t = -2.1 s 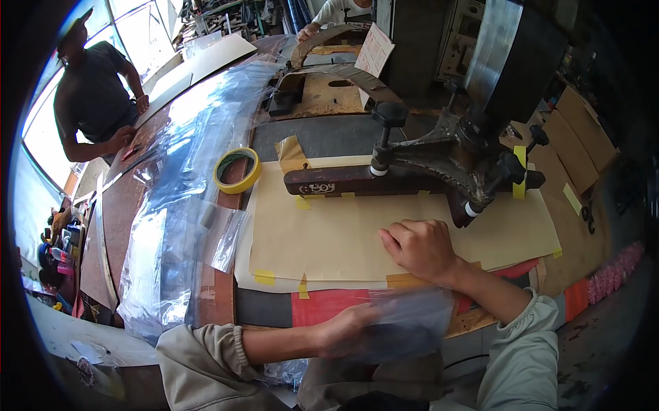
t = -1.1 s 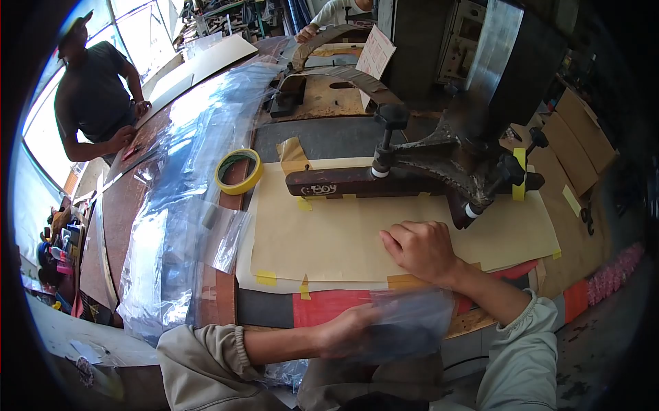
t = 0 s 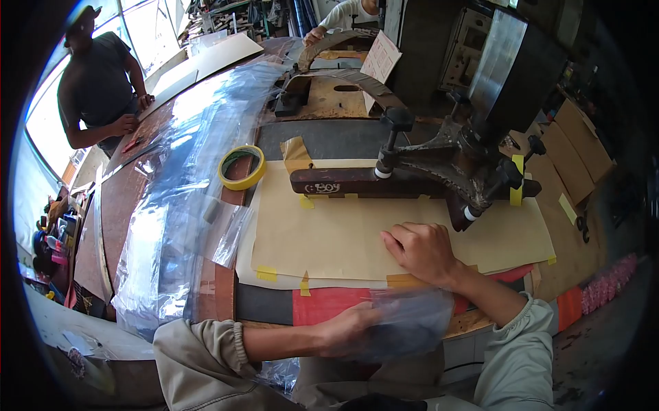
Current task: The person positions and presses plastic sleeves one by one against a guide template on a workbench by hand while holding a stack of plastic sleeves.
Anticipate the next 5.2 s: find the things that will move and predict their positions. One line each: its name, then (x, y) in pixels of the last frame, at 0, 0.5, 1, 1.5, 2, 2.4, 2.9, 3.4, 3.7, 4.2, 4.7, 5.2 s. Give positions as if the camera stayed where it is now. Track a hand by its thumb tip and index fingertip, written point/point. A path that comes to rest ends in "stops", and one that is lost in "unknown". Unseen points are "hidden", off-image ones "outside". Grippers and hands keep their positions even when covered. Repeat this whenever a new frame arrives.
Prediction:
stack of clear plastic sleeves: (405, 324) (407, 328) (412, 336) (411, 350) (408, 350) (408, 351) (408, 351) (408, 351) (409, 351) (408, 347) stops
single clear plastic sleeve: hidden (389, 231) (389, 231) (387, 232) (387, 235) (389, 234) (391, 233) (391, 231) (397, 227) (422, 188) (411, 211) (389, 227)
left hand: (397, 306)/(410, 307) (397, 315)/(409, 319) (401, 327)/(413, 328) (387, 350)/(402, 347) (390, 351)/(407, 346) (375, 359)/(404, 350) (366, 359)/(400, 346) (366, 360)/(401, 347) (365, 361)/(402, 347) (374, 355)/(403, 342) (384, 340)/(397, 336) (383, 350)/(395, 341)
right hand: (385, 236)/(398, 242) (383, 250)/(398, 253) (396, 243)/(398, 225) (396, 247)/(393, 215) (398, 245)/(388, 220) (398, 241)/(388, 220) (397, 236)/(387, 216) (396, 235)/(394, 227) (407, 226)/(404, 222) (436, 183)/(434, 179) (428, 201)/(419, 195) (396, 230)/(390, 213)

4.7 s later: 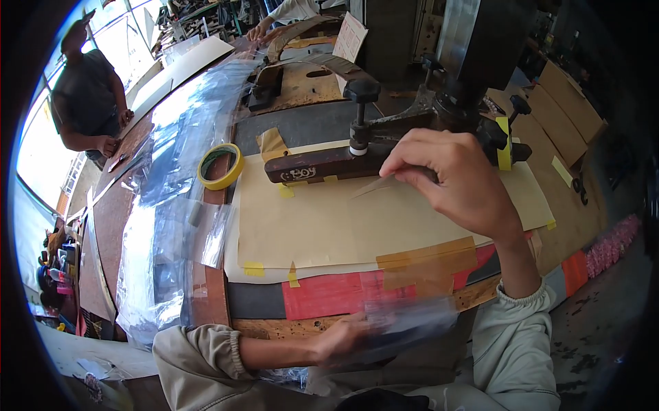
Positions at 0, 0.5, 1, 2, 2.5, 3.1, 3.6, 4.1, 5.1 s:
stack of clear plastic sleeves: (406, 327) (405, 329) (408, 329) (407, 335) (399, 309) (397, 300) (393, 301) (388, 298) (393, 291)
single clear plastic sleeve: (386, 185) (371, 205) (376, 214) (382, 242) (377, 218) (378, 215) (375, 211) stops
left hand: (382, 325)/(396, 319) (380, 336)/(394, 324) (366, 352)/(394, 328) (379, 336)/(395, 325) (377, 299)/(388, 289) (380, 269)/(388, 277) (378, 269)/(389, 276) (372, 265)/(385, 262) (377, 260)/(382, 260)
right hand: (403, 172)/(393, 167) (379, 208)/(371, 191) (383, 210)/(377, 198) (381, 264)/(386, 237) (393, 242)/(396, 221) (394, 230)/(397, 207) (392, 227)/(392, 204) (387, 218)/(388, 193) (398, 213)/(388, 188)

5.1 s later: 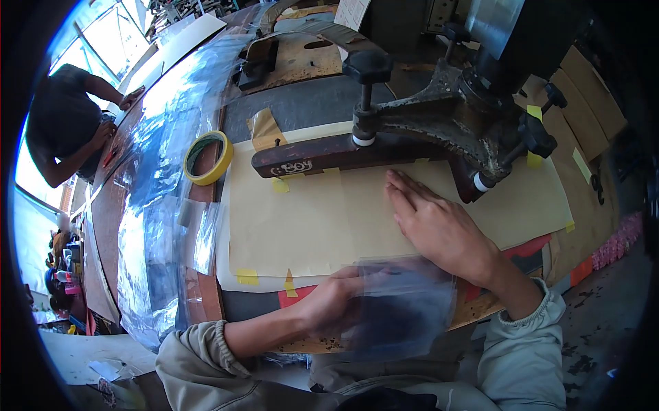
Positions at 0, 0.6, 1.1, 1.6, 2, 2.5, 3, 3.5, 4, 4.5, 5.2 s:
left hand: (384, 273)/(389, 269) (376, 272)/(393, 273) (382, 274)/(389, 268) (382, 268)/(401, 275) (385, 269)/(393, 267) (380, 273)/(389, 268) (385, 274)/(391, 272) (384, 279)/(391, 276) (376, 270)/(389, 271) (382, 320)/(382, 274) (372, 274)/(385, 275)

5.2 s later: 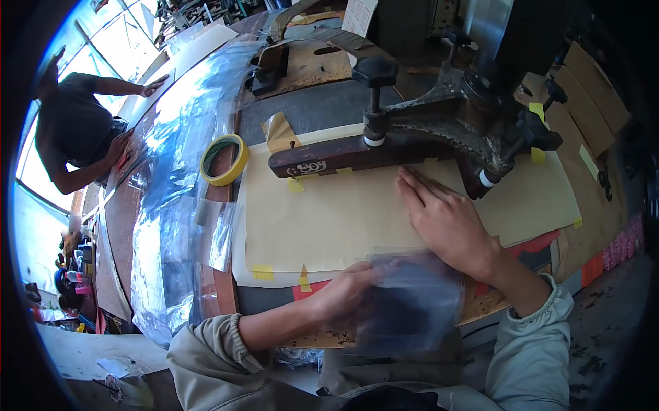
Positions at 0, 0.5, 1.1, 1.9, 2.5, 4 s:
left hand: (384, 269)/(396, 270) (389, 256)/(397, 268) stops
right hand: (420, 206)/(409, 178) (410, 209)/(424, 212) (408, 210)/(423, 215) stops

